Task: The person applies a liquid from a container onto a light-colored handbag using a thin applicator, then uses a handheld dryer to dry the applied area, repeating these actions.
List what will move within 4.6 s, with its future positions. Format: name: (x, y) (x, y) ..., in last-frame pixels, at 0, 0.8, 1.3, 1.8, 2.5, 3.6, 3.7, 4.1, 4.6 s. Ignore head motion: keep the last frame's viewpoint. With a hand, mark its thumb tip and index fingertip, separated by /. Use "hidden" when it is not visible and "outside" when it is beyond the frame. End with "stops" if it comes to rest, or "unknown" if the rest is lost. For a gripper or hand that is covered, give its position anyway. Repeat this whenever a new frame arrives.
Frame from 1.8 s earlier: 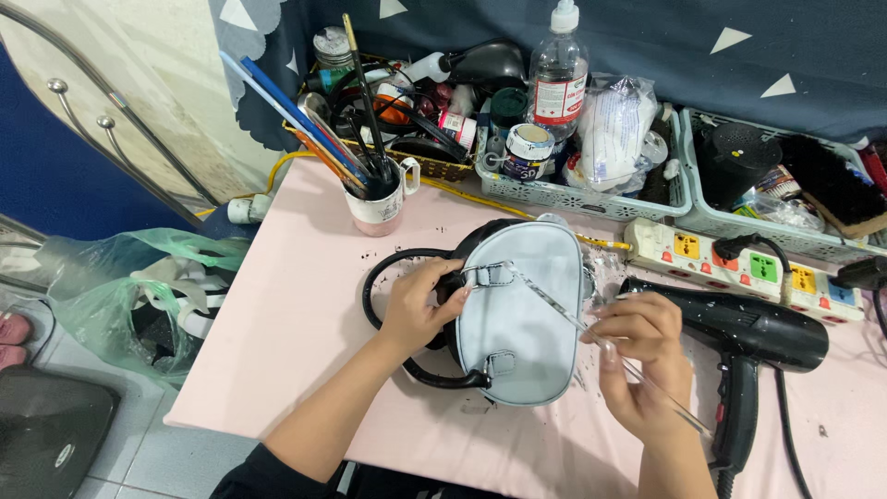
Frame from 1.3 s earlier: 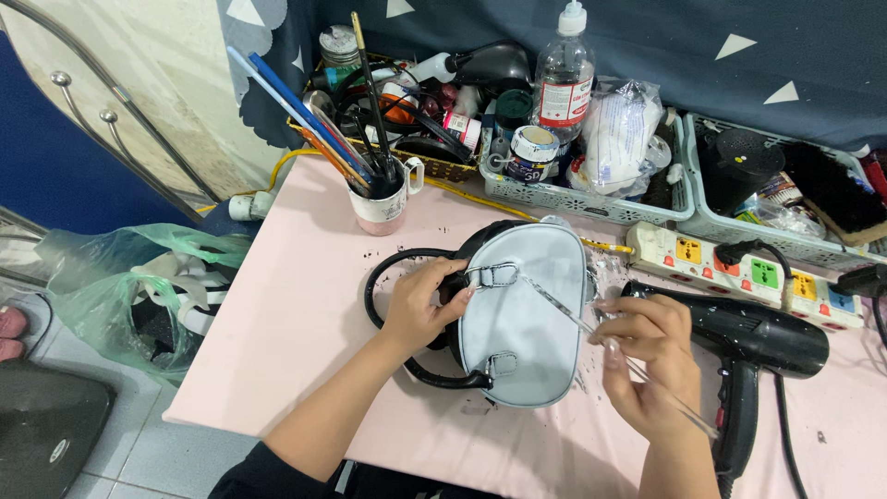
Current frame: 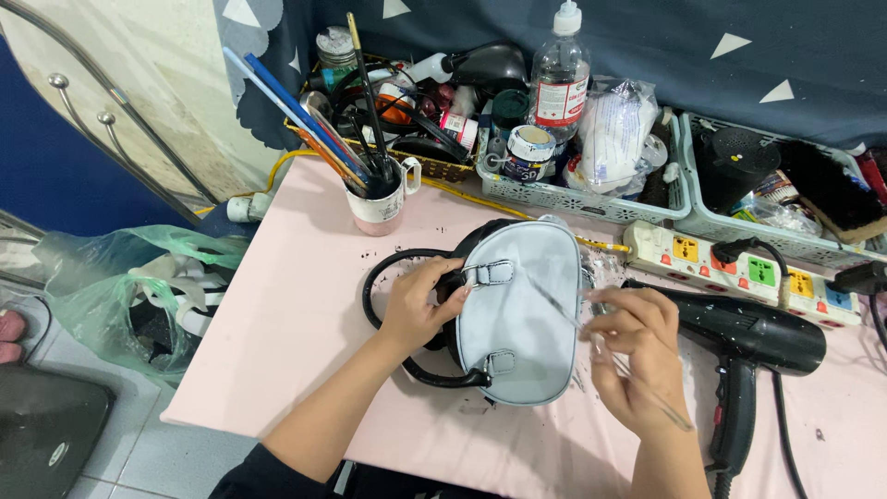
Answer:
thin silver paintbrush: (606, 349) (607, 354) (622, 360) (611, 361) (599, 367) (648, 310) (634, 313) (628, 321) (643, 379)
right hand: (598, 337)/(612, 343) (601, 338)/(616, 345) (611, 334)/(627, 350) (599, 338)/(614, 349) (588, 348)/(595, 350) (640, 305)/(645, 306) (632, 311)/(636, 310) (624, 318)/(625, 312) (647, 369)/(667, 380)

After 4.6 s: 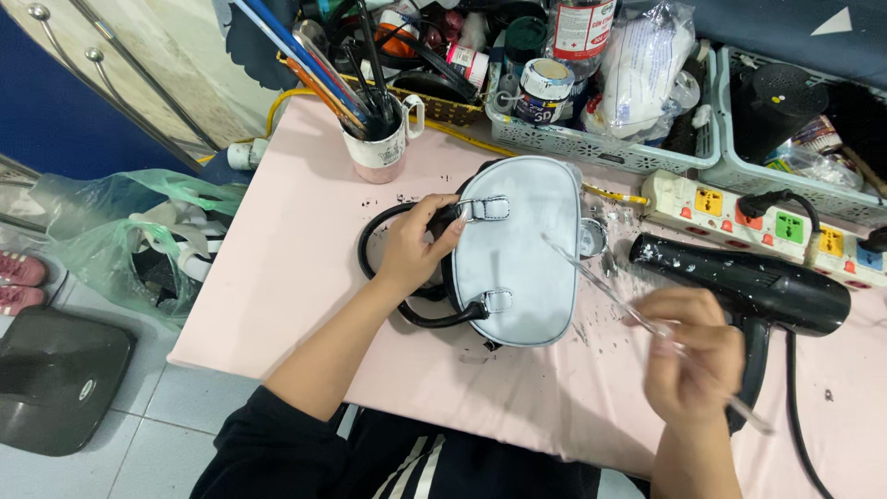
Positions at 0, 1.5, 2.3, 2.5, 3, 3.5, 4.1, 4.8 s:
thin silver paintbrush: (651, 328) (575, 300) (624, 275) (602, 230) (618, 258) (606, 297) (632, 312) (607, 314)
right hand: (656, 318)/(678, 329) (560, 286)/(570, 281) (627, 261)/(642, 272) (630, 228)/(639, 236) (623, 244)/(637, 261) (598, 265)/(618, 293) (631, 285)/(637, 295) (635, 334)/(626, 307)

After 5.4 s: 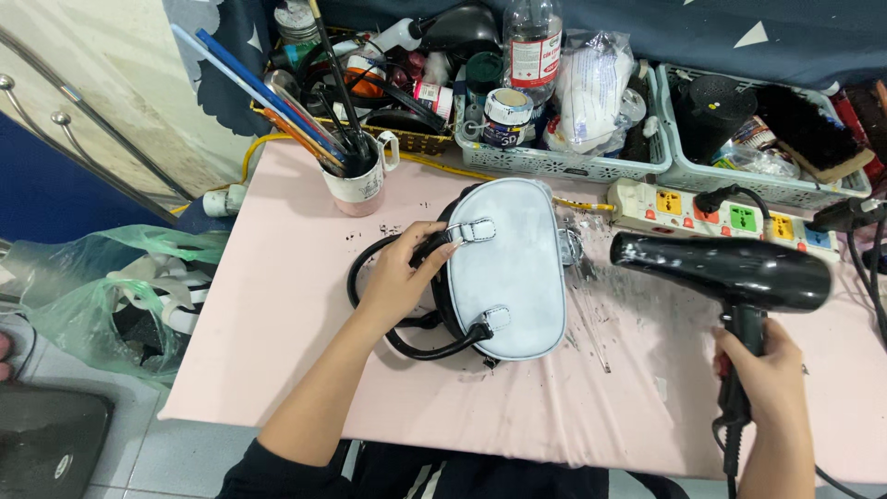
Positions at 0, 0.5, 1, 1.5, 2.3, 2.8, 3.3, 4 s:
black hair dryer: (739, 276) (754, 223) (730, 209) (690, 193) (702, 216) (718, 234) (715, 228) (689, 234)
right hand: (716, 329)/(731, 330) (720, 293)/(749, 273) (704, 283)/(733, 262) (677, 257)/(702, 242) (676, 259)/(714, 228) (694, 276)/(731, 234) (685, 260)/(720, 223) (676, 267)/(710, 230)

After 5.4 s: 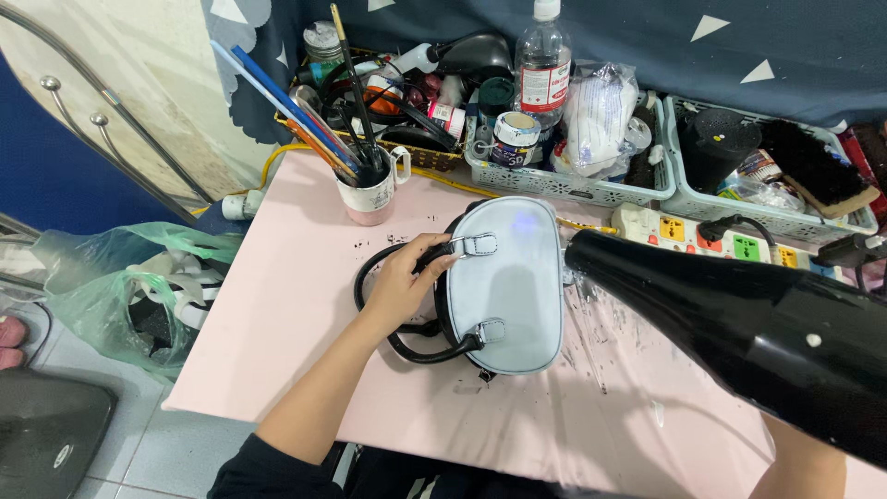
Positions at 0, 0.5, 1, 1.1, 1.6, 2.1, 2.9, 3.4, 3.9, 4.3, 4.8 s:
thin silver paintbrush: (588, 333) (588, 333) (588, 333) (588, 333) (588, 333) (596, 323) (662, 285) (658, 275) (629, 285) (647, 282) (634, 281)
black hair dryer: (769, 340) (768, 358) (787, 273) (762, 279) (722, 299) stops
right hand: (732, 370)/(772, 331) (751, 374)/(792, 349) (746, 337)/(772, 332) (728, 345)/(750, 340) (704, 340)/(756, 328) (591, 334)/(595, 303) (644, 303)/(645, 268) (649, 282)/(658, 278) (596, 282)/(605, 278) (608, 282)/(613, 283) (608, 282)/(613, 280)

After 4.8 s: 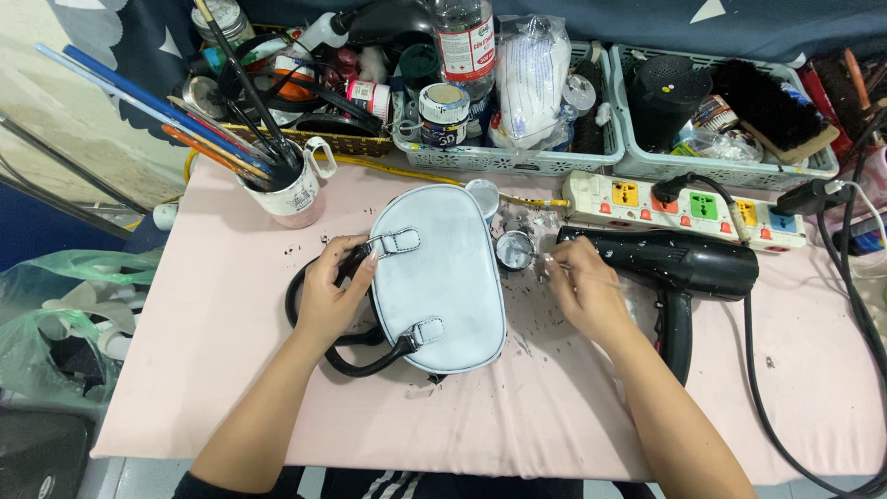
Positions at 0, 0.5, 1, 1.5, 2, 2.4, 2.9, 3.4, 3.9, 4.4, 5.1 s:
thin silver paintbrush: (568, 268) (570, 267) (615, 272) (587, 343) (569, 321) (569, 305) (580, 311) (589, 285) (573, 309) (588, 293) (598, 326)
left hand: (374, 261)/(368, 244) (376, 264)/(368, 245) (382, 273)/(373, 248) stops
right hand: (552, 265)/(557, 262) (553, 265)/(556, 261) (592, 256)/(593, 257) (558, 295)/(573, 312) (529, 291)/(535, 291) (542, 277)/(547, 278) (538, 281)/(546, 285) (550, 267)/(563, 268) (536, 293)/(544, 292) (549, 289)/(559, 284) (553, 279)/(565, 289)

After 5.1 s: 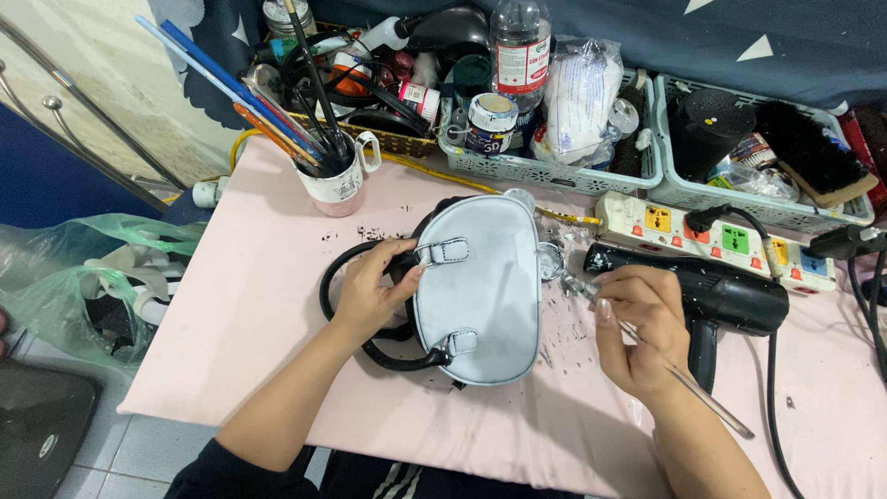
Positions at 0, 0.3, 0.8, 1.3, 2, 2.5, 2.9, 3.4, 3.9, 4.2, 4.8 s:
thin silver paintbrush: (644, 342) (594, 335) (603, 318) (602, 334) (655, 330) (614, 323) (621, 329) (624, 311) (623, 312) (667, 248) (598, 256)
right hand: (599, 292)/(613, 302) (562, 304)/(572, 305) (571, 291)/(578, 292) (563, 312)/(572, 310) (608, 300)/(607, 302) (580, 312)/(586, 306) (583, 305)/(593, 300) (579, 283)/(593, 277) (589, 287)/(600, 284) (654, 237)/(668, 246) (578, 256)/(588, 255)

